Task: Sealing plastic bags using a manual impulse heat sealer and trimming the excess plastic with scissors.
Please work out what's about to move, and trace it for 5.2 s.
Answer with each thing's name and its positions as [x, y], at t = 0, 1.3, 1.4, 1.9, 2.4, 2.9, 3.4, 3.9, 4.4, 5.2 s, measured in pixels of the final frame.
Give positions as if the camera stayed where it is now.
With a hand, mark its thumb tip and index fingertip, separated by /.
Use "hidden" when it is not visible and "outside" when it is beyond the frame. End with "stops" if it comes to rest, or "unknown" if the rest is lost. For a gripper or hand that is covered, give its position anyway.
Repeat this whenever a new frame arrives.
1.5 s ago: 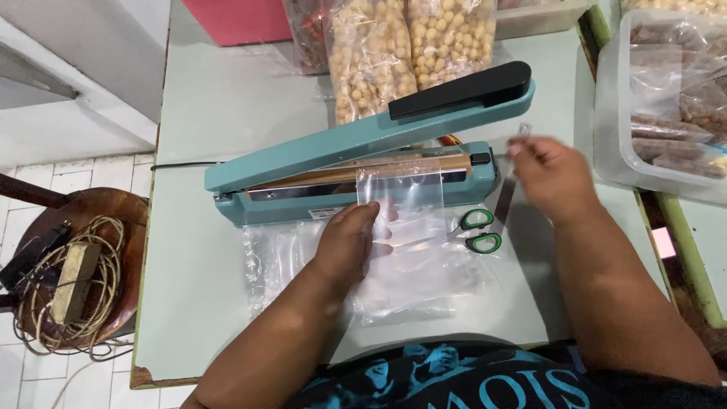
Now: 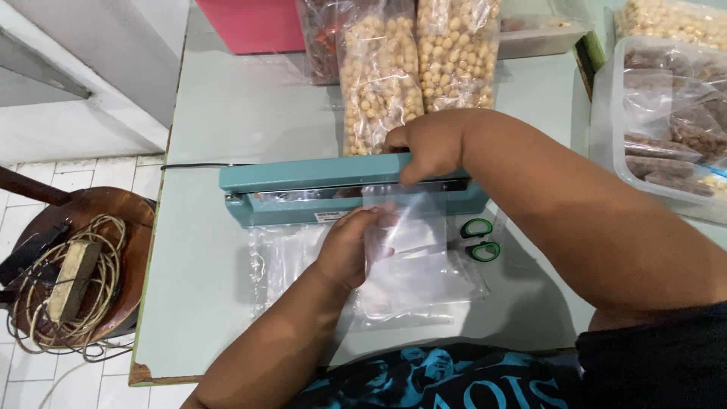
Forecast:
teal impulse heat sealer: [354, 185] [354, 183] [353, 186] [362, 189] [360, 190] [360, 190] [365, 191] [371, 189] [311, 191] [308, 192]
left hand: [380, 209]/[391, 207] [466, 118]/[468, 98] [452, 102]/[459, 106] [434, 86]/[449, 98] [431, 84]/[448, 101] [431, 87]/[447, 100] [432, 83]/[449, 94] [436, 86]/[445, 92] [420, 98]/[422, 107] [426, 115]/[416, 130]
right hand: [403, 185]/[396, 154] [393, 136]/[391, 131] [395, 130]/[391, 120] [401, 146]/[398, 152] [404, 147]/[410, 161] [401, 149]/[400, 158] [401, 148]/[415, 156] [400, 134]/[418, 146] [413, 138]/[424, 137] [416, 151]/[425, 142]

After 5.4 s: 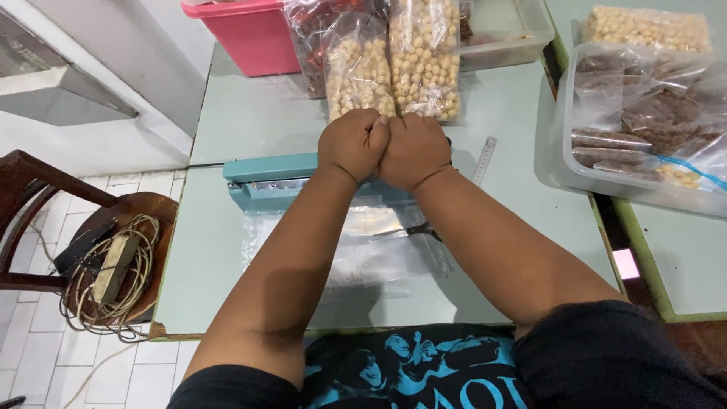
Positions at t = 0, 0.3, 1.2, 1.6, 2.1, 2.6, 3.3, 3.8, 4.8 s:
teal impulse heat sealer: [290, 178] [290, 178] [351, 173] [347, 174] [354, 173] [353, 174] [352, 163] [341, 165] [338, 160]
small clear plastic bag: [379, 223] [379, 223] [379, 223] [379, 223] [379, 223] [379, 223] [379, 223] [372, 197] [373, 204]
left hand: [386, 120]/[378, 136] [403, 138]/[390, 140] [405, 164]/[390, 148] [403, 161]/[387, 146] [405, 164]/[382, 146] [404, 162]/[380, 143] [382, 131]/[358, 99] [416, 206]/[396, 182] [389, 165]/[375, 169]
right hand: [379, 142]/[387, 138] [376, 158]/[390, 149] [428, 171]/[445, 193] [432, 159]/[453, 176] [442, 155]/[460, 177] [446, 153]/[460, 175] [452, 152]/[441, 159] [447, 150]/[442, 160] [439, 148]/[441, 155]

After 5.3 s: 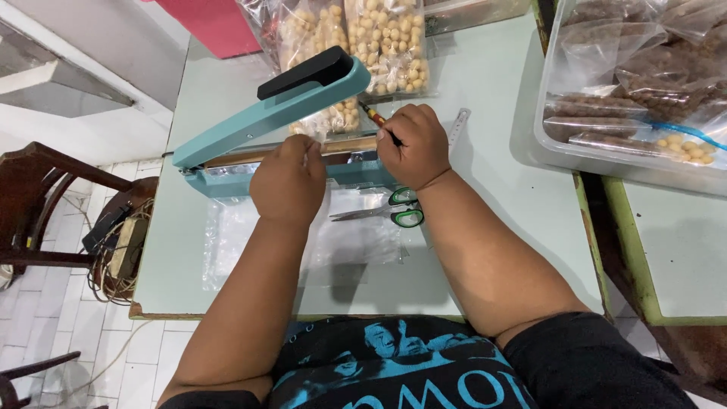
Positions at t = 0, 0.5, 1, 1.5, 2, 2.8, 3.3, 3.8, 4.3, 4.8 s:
small clear plastic bag: [320, 187] [345, 176] [350, 206] [342, 226] [328, 225] [241, 213] [308, 228] stops
green-handled scissors: [389, 210] [389, 210] [389, 210] [389, 210] [389, 210] [365, 214] [366, 207] [384, 206] [393, 210] [364, 220]
left hand: [312, 149]/[306, 149] [327, 161]/[319, 155] [330, 177]/[324, 169] [331, 182]/[332, 178] [286, 174]/[292, 176] [163, 213]/[174, 214] [336, 255]/[334, 241] [344, 264]/[335, 236] [340, 261]/[337, 239] [339, 259]/[339, 238]
right hand: [380, 127]/[385, 135] [378, 126]/[383, 141] [344, 177]/[342, 177] [341, 189]/[337, 189] [340, 189]/[342, 194] [354, 218]/[357, 215] [359, 215]/[364, 214] [370, 208]/[382, 207] [376, 211]/[389, 219] [348, 220]/[356, 224]

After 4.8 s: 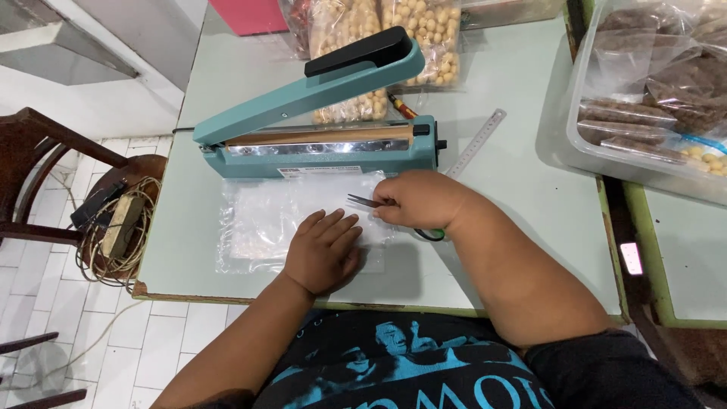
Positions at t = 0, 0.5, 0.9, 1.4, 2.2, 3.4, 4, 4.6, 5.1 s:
green-handled scissors: [395, 211] [404, 197] [392, 204] [397, 210] [416, 206] stops
left hand: [357, 250]/[359, 228] [351, 247]/[355, 228] [355, 246]/[355, 226] [324, 278]/[319, 234] [278, 269]/[254, 232] [275, 300]/[272, 278] unknown
right hand: [379, 210]/[383, 214] [395, 196]/[403, 199] [378, 204]/[384, 206] [382, 210]/[385, 205] [481, 239]/[484, 252] [501, 332]/[501, 310] [517, 321]/[522, 307] [527, 382]/[532, 382] [561, 373]/[558, 378]

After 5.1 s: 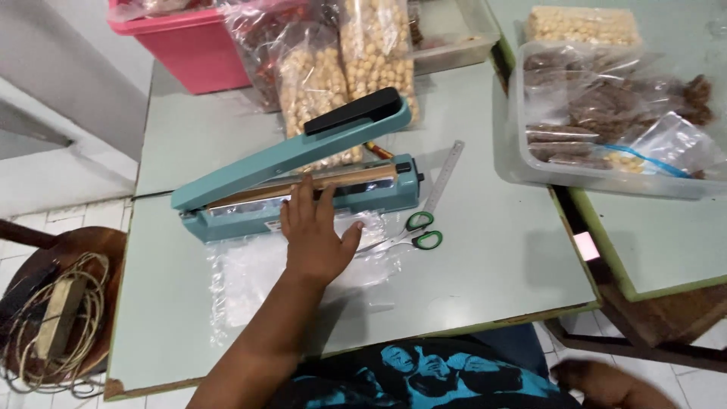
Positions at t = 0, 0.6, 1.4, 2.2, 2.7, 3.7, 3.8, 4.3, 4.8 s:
left hand: [358, 225]/[333, 187] [345, 223]/[315, 182] [355, 228]/[329, 184] stops
right hand: [558, 366]/[555, 372] [548, 138]/[545, 145] [535, 108]/[542, 103] [535, 113]/[532, 118] [526, 105]/[529, 115] [539, 128]/[524, 117] [547, 141]/[530, 123] [526, 117]/[528, 127] [539, 122]/[524, 120]

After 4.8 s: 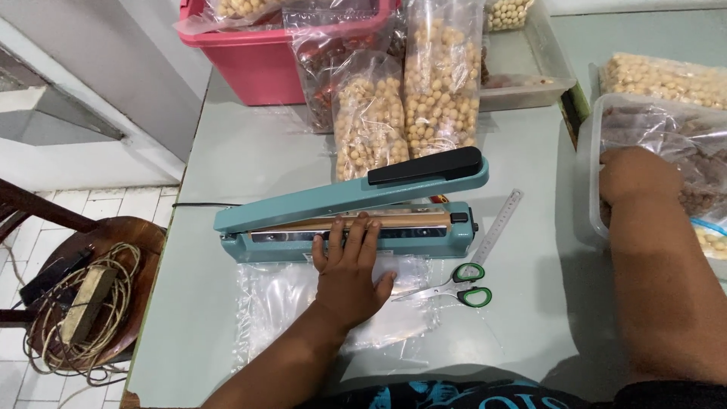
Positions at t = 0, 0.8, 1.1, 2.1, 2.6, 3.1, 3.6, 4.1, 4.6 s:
small clear plastic bag: hidden [632, 148] [632, 149] [445, 288] [408, 266] [399, 260] stops
left hand: [392, 276]/[376, 224] [390, 275]/[375, 224] [391, 276]/[375, 225] [372, 323]/[405, 268] [381, 272]/[399, 254] [375, 251]/[397, 262] [371, 249]/[395, 255] stops
right hand: [613, 182]/[593, 175] [613, 155]/[619, 173] [622, 142]/[620, 137] [474, 255]/[475, 260] [444, 235]/[445, 240] [428, 248]/[430, 222] [432, 239]/[433, 225] [435, 234]/[431, 216] [433, 240]/[432, 219]

